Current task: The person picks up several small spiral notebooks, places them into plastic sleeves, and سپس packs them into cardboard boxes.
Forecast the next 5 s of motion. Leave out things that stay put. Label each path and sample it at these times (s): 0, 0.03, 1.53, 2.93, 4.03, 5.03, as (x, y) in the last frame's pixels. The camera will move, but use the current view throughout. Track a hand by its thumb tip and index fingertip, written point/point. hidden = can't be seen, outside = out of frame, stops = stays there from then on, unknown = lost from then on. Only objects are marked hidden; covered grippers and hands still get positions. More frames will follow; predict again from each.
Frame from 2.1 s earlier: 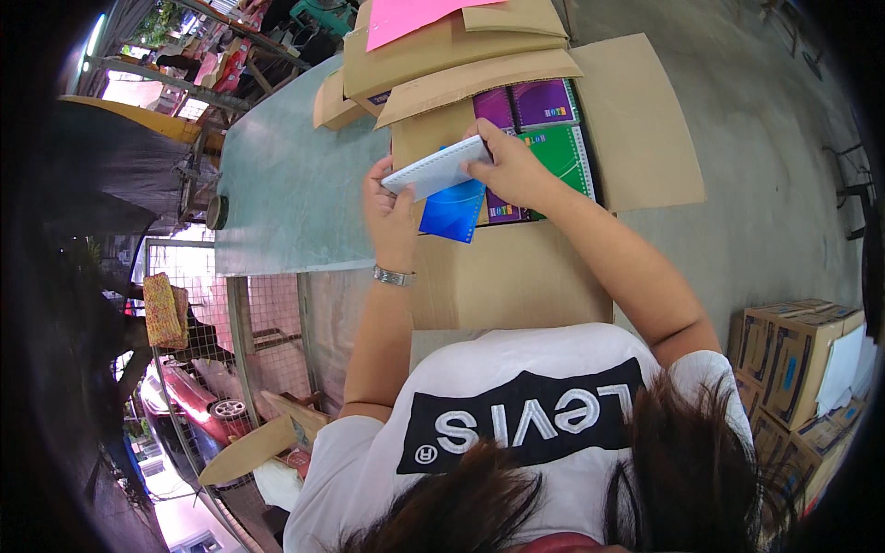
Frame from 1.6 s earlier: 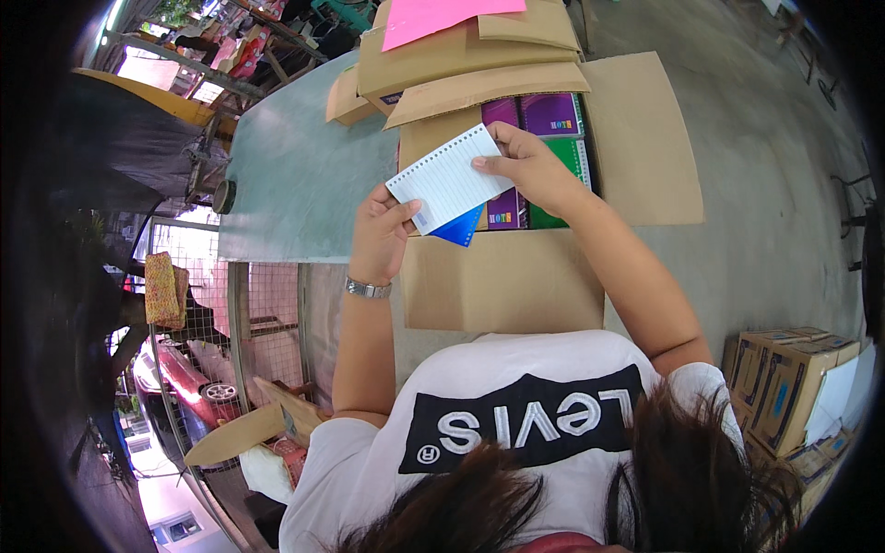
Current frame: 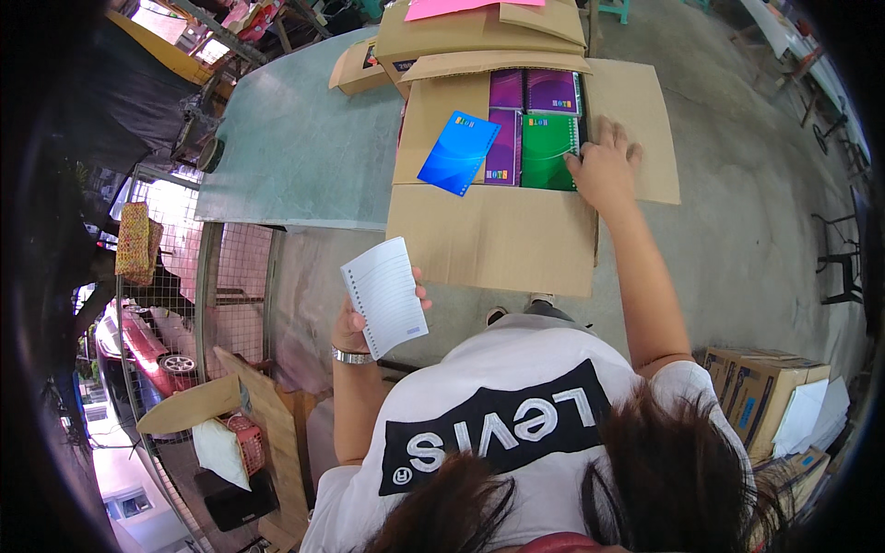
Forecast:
white lined paper pad: (384, 296) (384, 298) (518, 509) (544, 525) (532, 437) (538, 174)
blue notebook cover: (459, 152) (459, 152) (376, 283) (526, 445) (467, 166) (467, 166)
green notebook: (549, 151) (549, 151) (549, 151) (549, 151) (513, 128) (653, 139)
left hand: (360, 322)/(399, 256) (359, 322)/(398, 258) (517, 541)/(475, 517) (533, 547)/(502, 532) (520, 455)/(486, 413) (538, 151)/(528, 130)
right hand: (573, 157)/(589, 155) (572, 156)/(587, 154) (409, 247)/(398, 238) (544, 433)/(523, 434) (531, 123)/(533, 116) (673, 121)/(657, 109)

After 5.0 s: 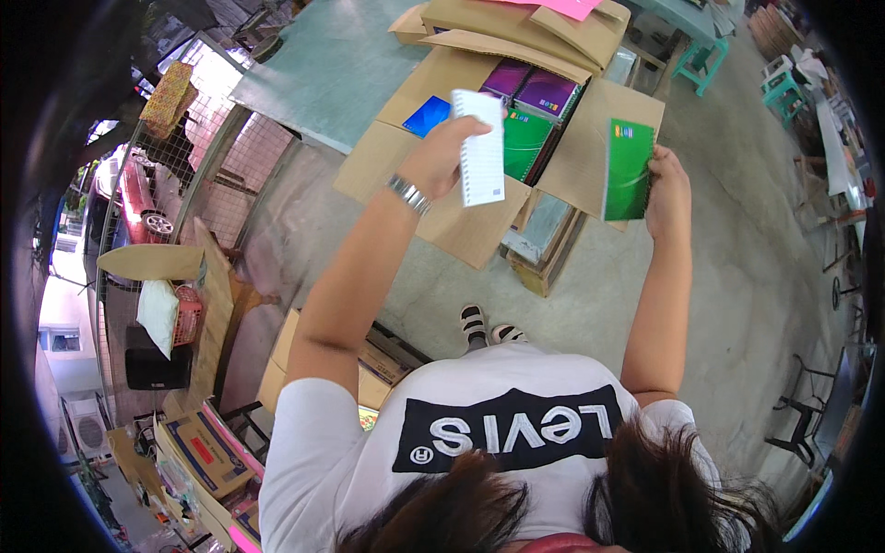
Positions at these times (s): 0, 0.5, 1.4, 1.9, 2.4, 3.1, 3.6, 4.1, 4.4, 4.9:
white lined paper pad: (480, 147) (516, 136) (528, 146) (530, 147) (524, 147) stops
blue notebook cover: (429, 116) (429, 116) (429, 116) (429, 116) (429, 116) (436, 128) (374, 212) (364, 385) (368, 429) (368, 497)
green notebook: (628, 170) (651, 280) (634, 286) (638, 294) (642, 292) (625, 285) (571, 279) (489, 322) (467, 393) (455, 475)
left hand: (486, 126)/(495, 111) (527, 123)/(533, 114) (539, 150)/(516, 90) (536, 154)/(519, 95) (537, 148)/(515, 93) (417, 132)/(393, 106) (329, 231)/(331, 218) (333, 401)/(305, 368) (336, 438)/(308, 413) (390, 512)/(376, 494)
right hand: (654, 160)/(643, 143) (669, 272)/(663, 259) (655, 277)/(651, 265) (659, 285)/(656, 273) (664, 284)/(660, 271) (645, 275)/(640, 261) (579, 255)/(561, 237) (428, 329)/(417, 335) (407, 402)/(414, 405) (400, 484)/(410, 484)

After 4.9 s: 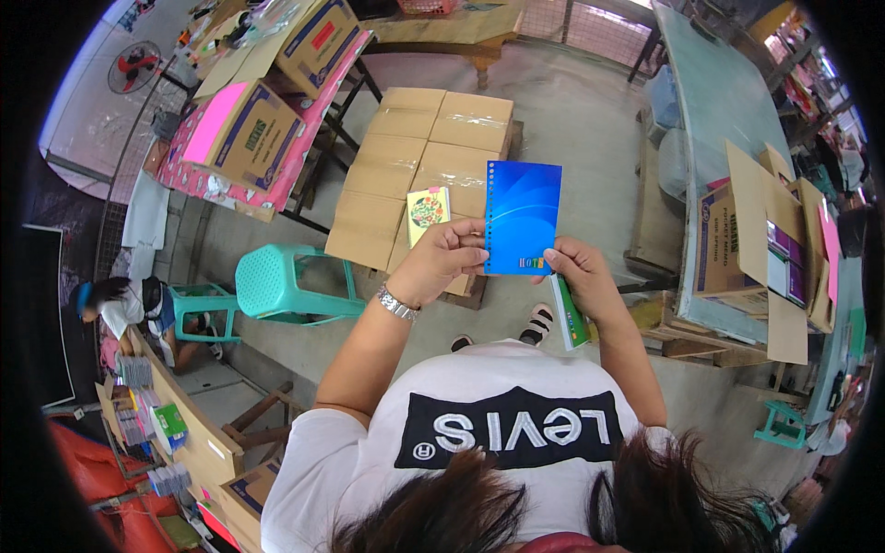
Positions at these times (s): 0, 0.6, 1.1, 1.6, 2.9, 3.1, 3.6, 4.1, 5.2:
blue notebook cover: (523, 217) (442, 247) (407, 260) (388, 272) (393, 273) (387, 276) (336, 293) (258, 272) (186, 215)
green notebook: (571, 312) (492, 343) (460, 358) (437, 362) (442, 362) (435, 362) (368, 368) (298, 238) (208, 134)
left hand: (486, 251)/(500, 226) (409, 292)/(421, 263) (380, 304)/(391, 275) (357, 310)/(369, 283) (357, 286)/(363, 269) (351, 290)/(357, 274) (305, 309)/(310, 297) (246, 288)/(227, 268) (177, 222)/(172, 209)
right hand: (547, 253)/(539, 265) (473, 286)/(454, 281) (445, 303)/(428, 297) (426, 304)/(422, 312) (431, 306)/(429, 310) (426, 306)/(423, 311) (368, 317)/(370, 324) (313, 196)/(322, 214) (233, 116)/(236, 107)

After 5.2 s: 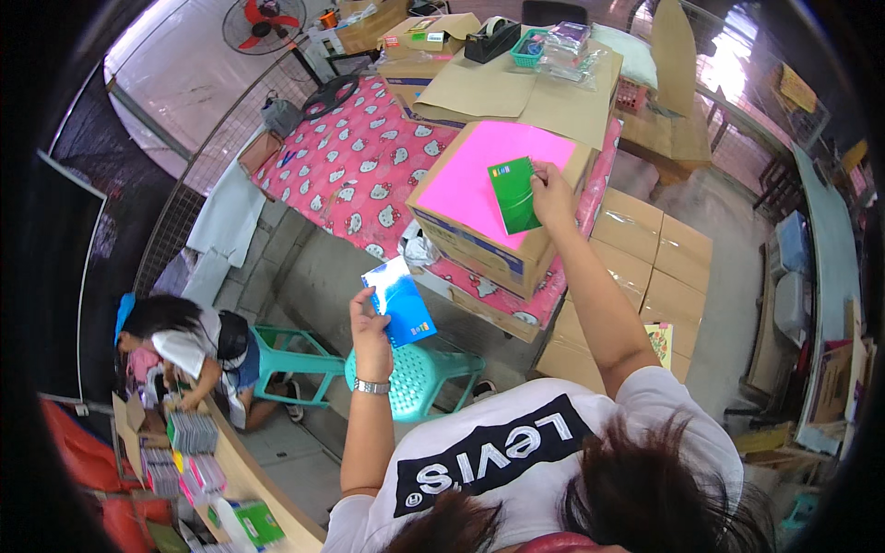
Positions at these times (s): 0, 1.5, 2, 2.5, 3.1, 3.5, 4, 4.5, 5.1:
blue notebook cover: (400, 301) hidden (391, 205) (400, 120) (478, 179) (476, 142) (481, 112) (480, 130) (529, 123)
green notebook: (516, 195) (384, 163) (394, 163) stops
plastic pack of covers with purple front: (564, 44) (564, 44) (558, 32) (546, 27) (457, 52) stops
thick stack of covers with blue top: hidden hidden hidden (558, 53) (547, 44) (520, 29) (475, 41) stops
left hand: (392, 315)/(380, 286) (381, 192)/(381, 195) (394, 187)/(394, 186) (407, 91)/(413, 93) (503, 154)/(503, 153) (476, 113)/(477, 110) (483, 90)/(488, 88) (499, 107)/(506, 110) (543, 95)/(545, 90)
right hand: (533, 179)/(536, 165) (565, 56)/(582, 53) (564, 46)/(592, 44) (561, 46)/(585, 46) (535, 61)/(564, 42) (527, 52)/(550, 41) (528, 76)/(526, 50) (596, 86)/(600, 90) (583, 94)/(584, 97)

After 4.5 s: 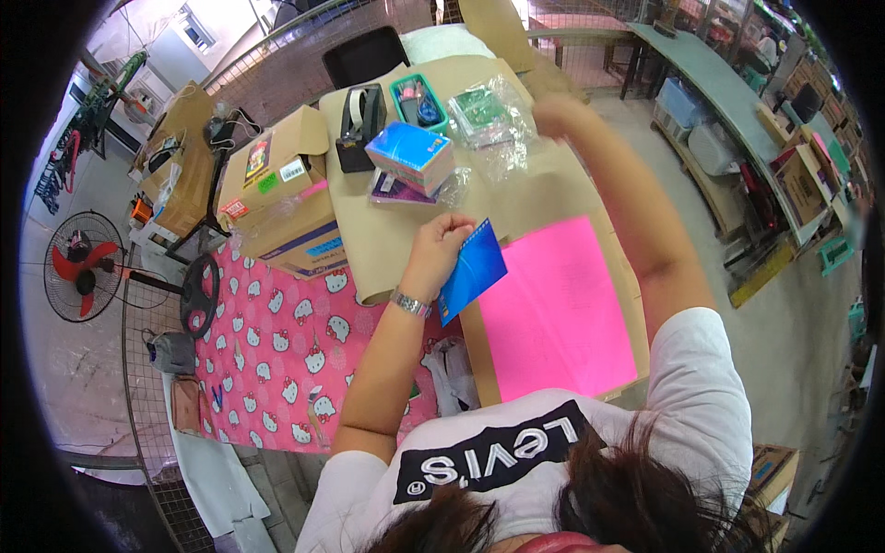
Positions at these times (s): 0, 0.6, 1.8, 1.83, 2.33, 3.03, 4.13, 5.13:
blue notebook cover: (473, 271) (497, 212) (410, 246) (405, 243) (425, 189) (430, 321) (485, 390) (518, 384)
plastic pack of covers with purple front: (404, 189) (404, 189) (404, 189) (404, 189) (422, 193) (457, 282) (506, 296) (512, 306)
thick stack of covers with blue top: (411, 155) (411, 155) (411, 155) (411, 155) (461, 165) (526, 183) stops
left hand: (477, 226)/(482, 223) (492, 167)/(486, 158) (390, 215)/(392, 215) (386, 208)/(389, 208) (408, 172)/(412, 182) (436, 255)/(449, 250) (522, 336)/(512, 244) (536, 340)/(508, 265)
right hand: (543, 120)/(545, 121) (508, 131)/(513, 133) (470, 101)/(471, 80) (447, 119)/(449, 90) (482, 185)/(492, 142) (474, 260)/(499, 256) (550, 288)/(535, 268) (561, 333)/(524, 269)

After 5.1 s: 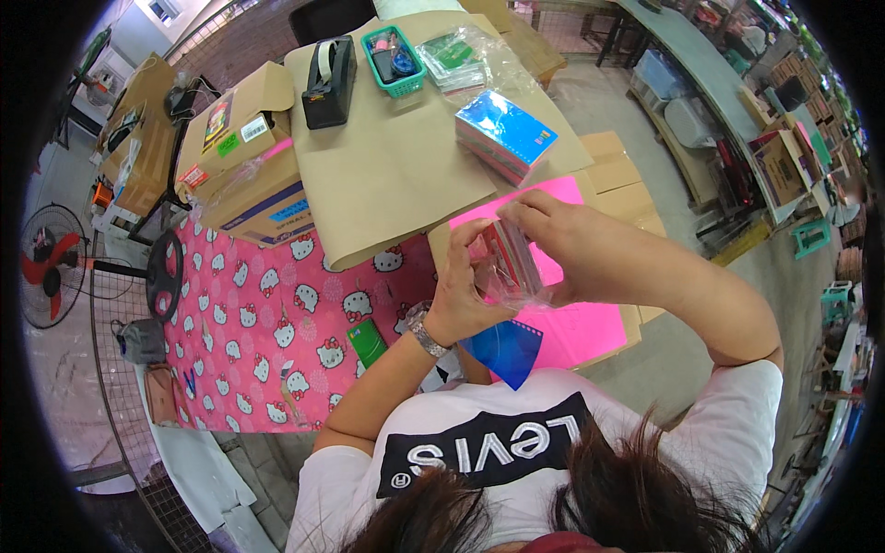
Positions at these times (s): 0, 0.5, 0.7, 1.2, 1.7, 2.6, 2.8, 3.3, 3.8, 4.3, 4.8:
plastic pack of covers with purple front: (506, 263) (507, 263) (506, 261) (517, 258) (524, 262) (513, 254) (487, 269) (484, 270) (469, 263) (478, 273) (450, 235)
white punched back cover: hidden hidden hidden hidden hidden hidden hidden (465, 299) (459, 312) (460, 306) (493, 284)
left hand: (520, 302)/(488, 221) (524, 304)/(490, 220) (519, 302)/(489, 222) (522, 309)/(498, 228) (530, 295)/(497, 228) (526, 292)/(471, 227) (515, 278)/(462, 237) (497, 278)/(454, 243) (471, 266)/(452, 242) (499, 277)/(449, 238) (506, 281)/(498, 245)
right hand: (551, 293)/(510, 224) (548, 297)/(513, 219) (554, 295)/(517, 217) (577, 284)/(547, 219) (568, 258)/(572, 245) (549, 260)/(544, 242) (528, 310)/(523, 281) (514, 325)/(513, 296) (503, 326)/(507, 306) (514, 331)/(525, 325) (525, 216)/(531, 232)

